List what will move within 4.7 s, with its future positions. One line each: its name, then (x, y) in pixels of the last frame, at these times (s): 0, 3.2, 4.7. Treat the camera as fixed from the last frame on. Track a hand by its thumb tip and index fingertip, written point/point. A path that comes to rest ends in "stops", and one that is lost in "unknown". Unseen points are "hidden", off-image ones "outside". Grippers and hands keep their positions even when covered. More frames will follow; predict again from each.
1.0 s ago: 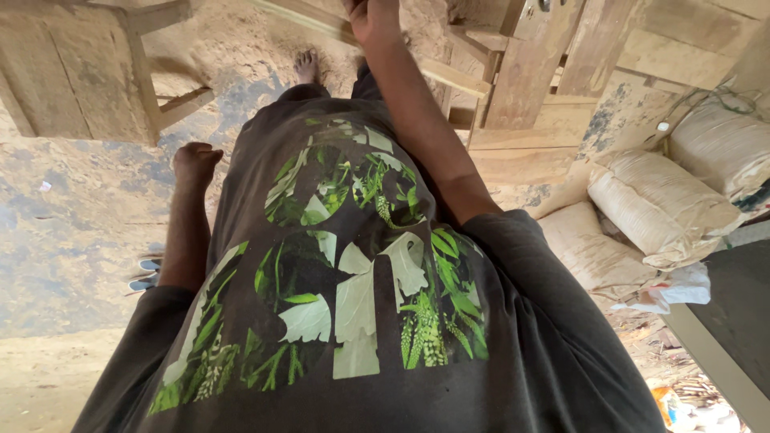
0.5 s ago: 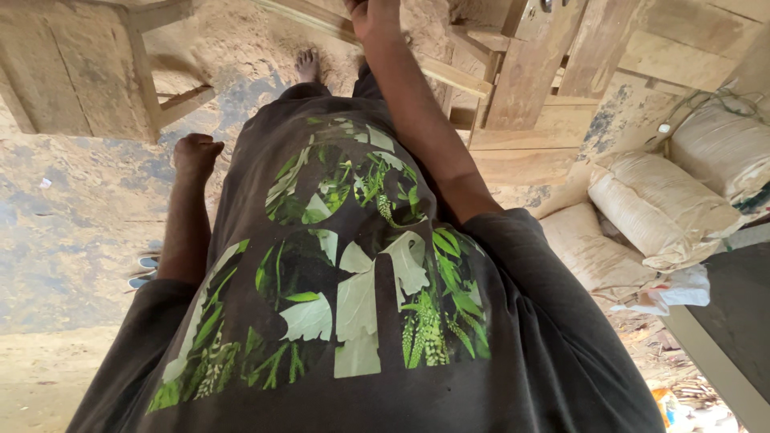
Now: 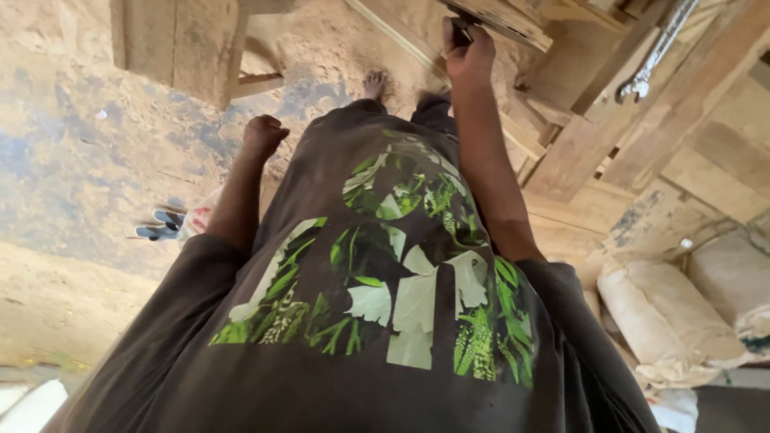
round sanding disc with blue centre: hidden (152, 117) (347, 247)
large silver wrench: (659, 48) hidden outside
left hand: (294, 126)/(282, 119) (146, 130)/(120, 108) (334, 251)/(325, 255)
right hand: (472, 5)/outside (500, 210)/(498, 223) (668, 16)/(669, 33)

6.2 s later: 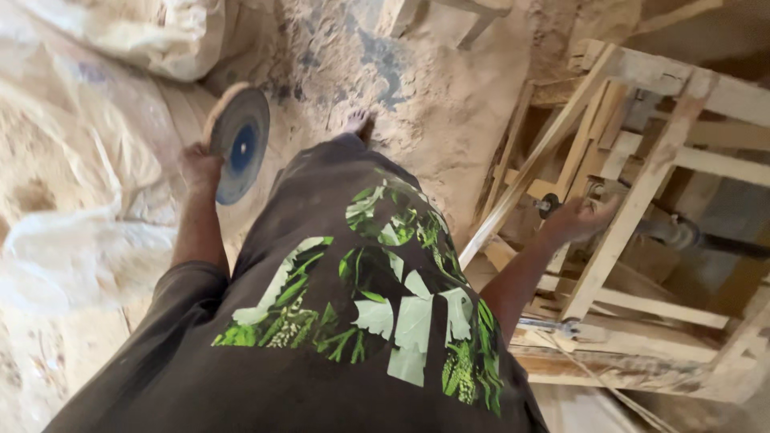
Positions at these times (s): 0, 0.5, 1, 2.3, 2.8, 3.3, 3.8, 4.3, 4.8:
round sanding disc with blue centre: (241, 144) (229, 131) outside outside outside hidden hidden hidden hidden
left hand: (223, 154)/(212, 151) (211, 133)/(208, 126) outside outside outside outside outside outside unknown
right hand: (583, 194)/(616, 198) (432, 109)/(443, 92) outside outside outside unknown

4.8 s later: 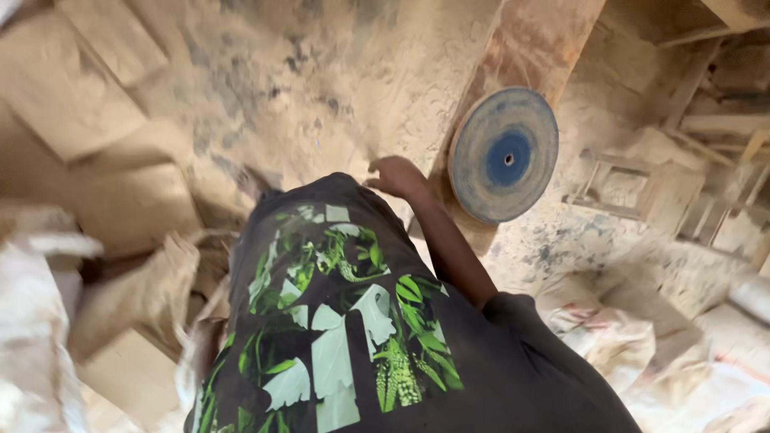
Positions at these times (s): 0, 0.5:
left hand: (234, 296)/(229, 297) (184, 104)/(176, 116)
right hand: (365, 185)/(371, 170) (366, 94)/(373, 85)

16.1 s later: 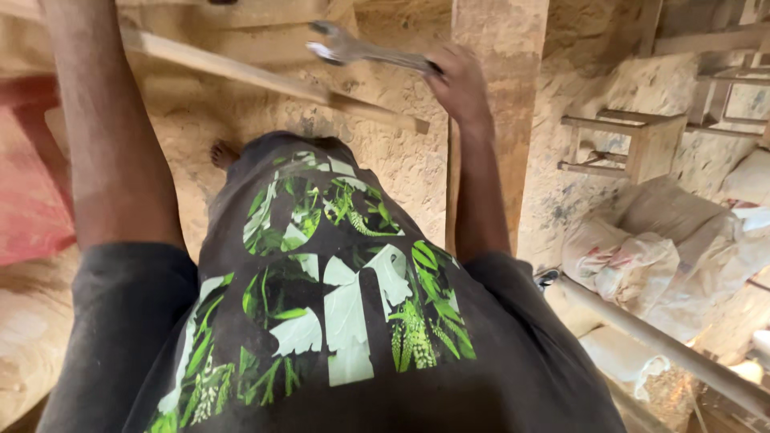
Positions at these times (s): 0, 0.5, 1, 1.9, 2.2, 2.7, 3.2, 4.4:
large silver open-ended wrench: (387, 57) (492, 38) hidden hidden hidden hidden hidden hidden
dark metal spindle nut: hidden hidden (216, 0) (236, 21) (237, 15) (231, 16) (228, 19) (229, 27)
right hand: (417, 68)/(426, 63) (493, 27)/(523, 22) (196, 28)/(225, 14) (215, 19)/(250, 17) (198, 14)/outside (211, 11)/(242, 5) (211, 10)/(238, 5) (205, 19)/(242, 9)

